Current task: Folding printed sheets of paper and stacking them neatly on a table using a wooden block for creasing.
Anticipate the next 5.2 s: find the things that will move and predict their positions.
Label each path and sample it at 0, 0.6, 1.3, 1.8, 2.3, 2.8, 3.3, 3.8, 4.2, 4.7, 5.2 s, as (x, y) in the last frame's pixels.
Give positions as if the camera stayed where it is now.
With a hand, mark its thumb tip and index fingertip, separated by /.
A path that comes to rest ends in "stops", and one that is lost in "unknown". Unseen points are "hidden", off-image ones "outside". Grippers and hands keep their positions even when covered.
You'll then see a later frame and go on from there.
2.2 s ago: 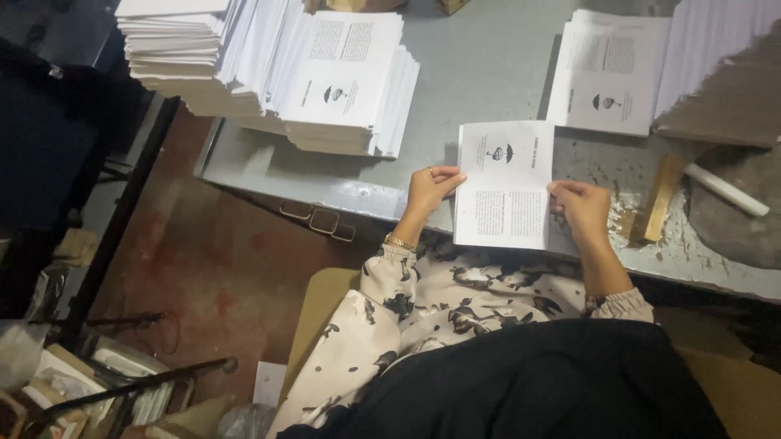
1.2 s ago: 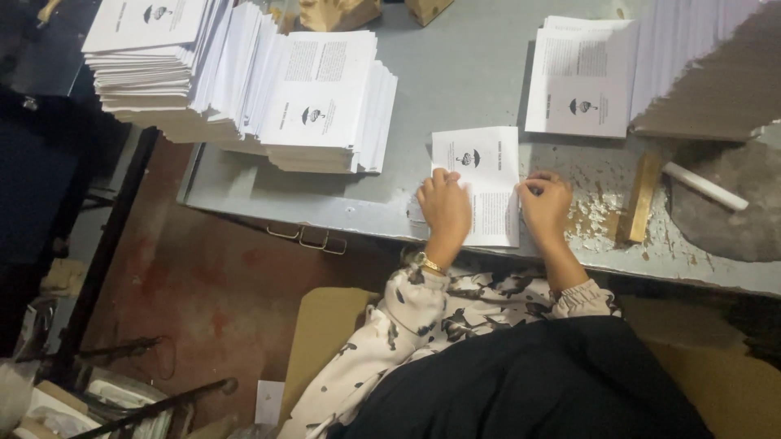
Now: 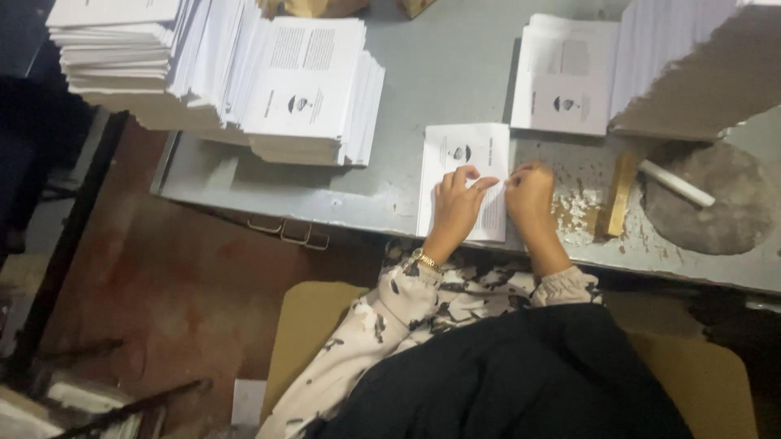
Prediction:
printed paper sheet with umbrella illustration: (465, 180) (466, 181) (465, 185) (464, 197) (462, 198) (464, 194) (462, 208) (461, 209) (460, 206) (462, 198) (460, 211)
wooden creasing block: (620, 194) (575, 174) (542, 253) (538, 190) (533, 190) (528, 251) (526, 215) (532, 203) (533, 199) (609, 218) (614, 210)
left hand: (484, 194)/(496, 184) (483, 192)/(490, 170) (482, 196)/(476, 160) (476, 204)/(480, 171) (472, 204)/(478, 175) (475, 201)/(479, 171) (495, 234)/(482, 180) (491, 235)/(478, 180) (476, 219)/(479, 181) (488, 216)/(491, 179) (444, 255)/(473, 249)
right hand: (510, 179)/(511, 181) (566, 172)/(549, 161) (537, 256)/(511, 255) (524, 184)/(512, 173) (518, 181)/(504, 177) (520, 257)/(502, 255) (513, 212)/(494, 203) (517, 200)/(501, 194) (515, 196)/(500, 191) (563, 240)/(558, 228) (566, 231)/(547, 233)

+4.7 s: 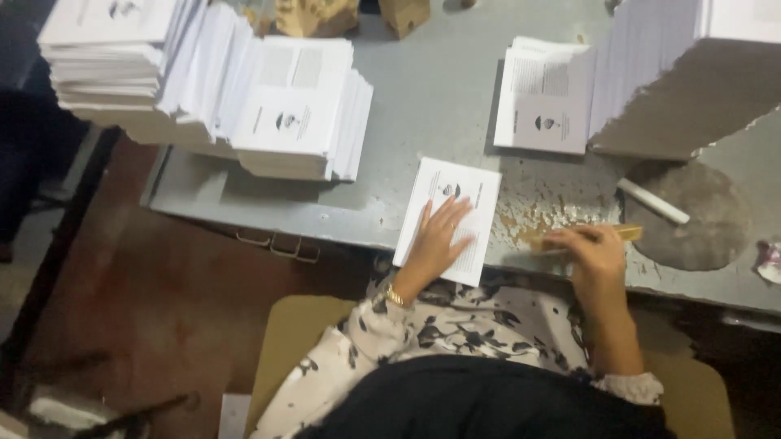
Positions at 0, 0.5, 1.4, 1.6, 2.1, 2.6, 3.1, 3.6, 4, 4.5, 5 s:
printed paper sheet with umbrella illustration: (448, 219) (447, 233) (458, 205) (514, 108) (543, 100) stops
printed paper sheet with umbrella illustration: (292, 95) (292, 95) (292, 95) (292, 95) (292, 95) (292, 95) (292, 95) (292, 95) (300, 112) (304, 102) (406, 149)
left hand: (472, 237)/(473, 202) (429, 278)/(457, 271) (376, 274)/(345, 225) (364, 262)/(354, 230) (377, 261)/(375, 235) (425, 265)/(430, 240) (331, 208)/(335, 213) (294, 140)/(238, 140) (287, 148)/(238, 138) (268, 141)/(244, 120) (343, 189)/(322, 182)
right hand: (544, 259)/(539, 248) (547, 251)/(530, 253) (514, 236)/(517, 207) (552, 164)/(564, 149) (578, 199)/(595, 175) (549, 226)/(549, 212) (555, 224)/(559, 219) (565, 225)/(565, 226) (561, 228)/(562, 229) (561, 226)/(560, 227) (561, 225)/(567, 221)

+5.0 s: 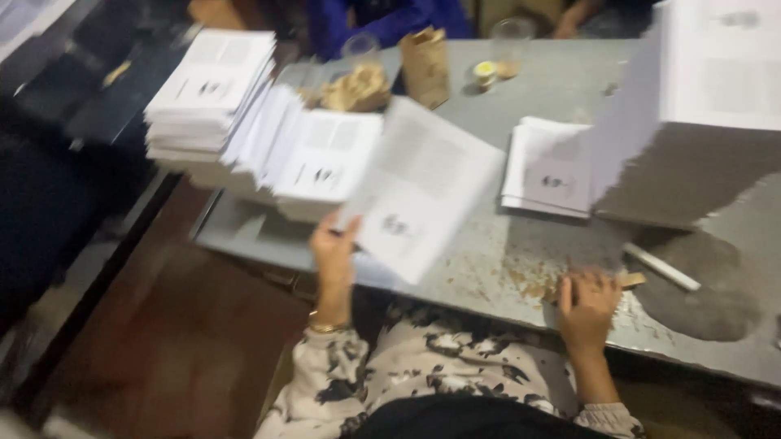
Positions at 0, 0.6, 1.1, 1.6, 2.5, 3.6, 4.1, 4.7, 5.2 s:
printed paper sheet with umbrella illustration: (420, 189) (487, 260) (497, 362) (499, 365) (472, 251) (467, 256) (502, 271) (532, 286) (559, 158)
printed paper sheet with umbrella illustration: (327, 155) (327, 155) (327, 155) (327, 155) (328, 150) (376, 175) (411, 261) (424, 270) (423, 262)
left hand: (363, 220)/(345, 213) (420, 282)/(413, 272) (425, 297)/(417, 306) (416, 301)/(412, 308) (308, 168)/(279, 164) (316, 202)/(305, 198) (367, 273)/(360, 268) (377, 278)/(374, 271) (381, 272)/(377, 266)
right hand: (565, 278)/(571, 276) (508, 308)/(508, 282) (534, 359)/(522, 331) (534, 361)/(523, 324) (467, 311)/(473, 288) (472, 308)/(474, 296) (534, 305)/(530, 306) (560, 329)/(631, 313) (567, 204)/(614, 203)

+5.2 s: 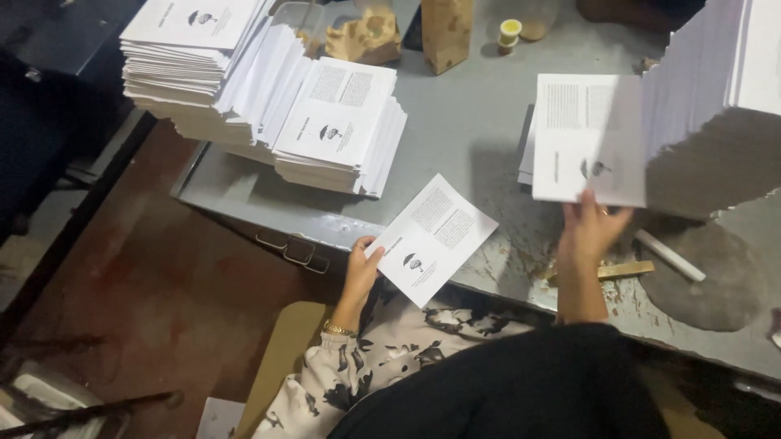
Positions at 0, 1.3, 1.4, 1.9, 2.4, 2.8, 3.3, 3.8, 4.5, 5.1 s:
printed paper sheet with umbrella illustration: (589, 139) (559, 130) stops
printed paper sheet with umbrella illustration: (431, 240) (464, 265) (465, 267) (475, 303) (475, 295) (466, 269) (472, 267) (472, 270) (463, 265) (477, 279)
left hand: (385, 248)/(380, 241) (419, 268)/(399, 241) (417, 269)/(402, 252) (422, 295)/(433, 279) (423, 264)/(428, 253) (427, 265)/(422, 273) (434, 271)/(428, 294) (433, 273)/(427, 297) (422, 271)/(421, 295) (414, 264)/(423, 260)
right hand: (591, 189)/(639, 190) (515, 298)/(532, 273) (504, 301)/(529, 269) (548, 291)/(536, 280) (517, 309)/(514, 302) (474, 282)/(473, 257) (468, 285)/(458, 261) (498, 263)/(492, 240) (526, 264)/(536, 234) (548, 323)/(561, 274)

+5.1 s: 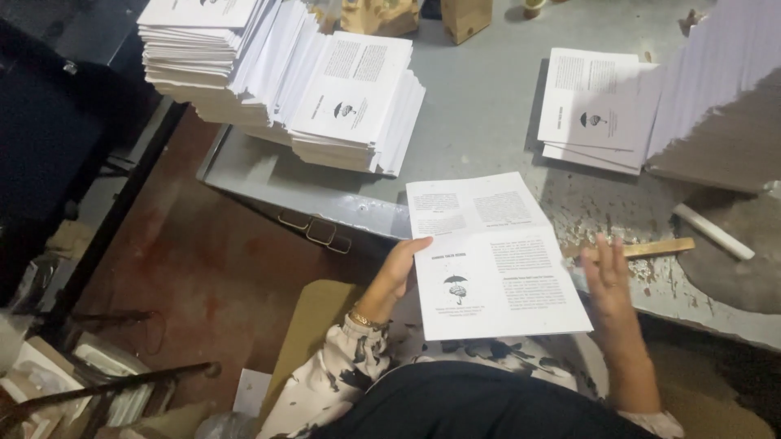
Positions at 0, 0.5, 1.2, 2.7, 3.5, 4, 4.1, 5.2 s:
printed paper sheet with umbrella illustration: (494, 256) (515, 208) (514, 231) (469, 241) (484, 252) (483, 262) (483, 264) (473, 283)
left hand: (432, 242)/(442, 237) (510, 247)/(511, 210) (521, 253)/(516, 231) (445, 266)/(442, 230) (445, 252)/(442, 242) (432, 265)/(427, 256) (430, 269)/(423, 262) (433, 274)/(434, 260)
right hand: (572, 302)/(586, 251) (555, 260)/(562, 272) (554, 257)/(567, 251) (505, 274)/(489, 251) (523, 270)/(544, 244) (537, 282)/(555, 261) (538, 282)/(553, 262) (543, 319)/(549, 309)

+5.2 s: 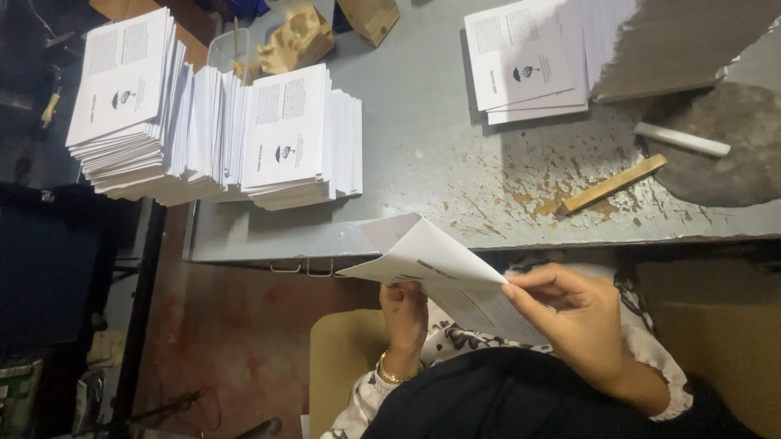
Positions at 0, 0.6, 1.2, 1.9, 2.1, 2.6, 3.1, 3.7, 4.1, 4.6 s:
wooden creasing block: (613, 184) (613, 184) (613, 184) (613, 184) (613, 184) (613, 184) (613, 184) (613, 184) (612, 183) (507, 169)
printed paper sheet with umbrella illustration: (442, 276) (443, 272) (448, 233) (451, 200) (452, 198) (445, 193) stops
left hand: (411, 277)/(409, 263) (414, 278)/(412, 262) (412, 244)/(403, 227) (423, 202)/(413, 193) (421, 202)/(412, 191) (414, 200)/(379, 177) (453, 188)/(434, 191) (460, 198)/(464, 189) (466, 197)/(465, 184) (461, 194)/(457, 183)
right hand: (505, 293)/(507, 281) (505, 295)/(506, 285) (503, 223)/(505, 216) (493, 191)/(494, 188) (493, 189)/(497, 186) (485, 184)/(487, 178) (483, 185)/(485, 178) (491, 181)/(491, 173) (597, 229)/(577, 179) (488, 174)/(475, 173)

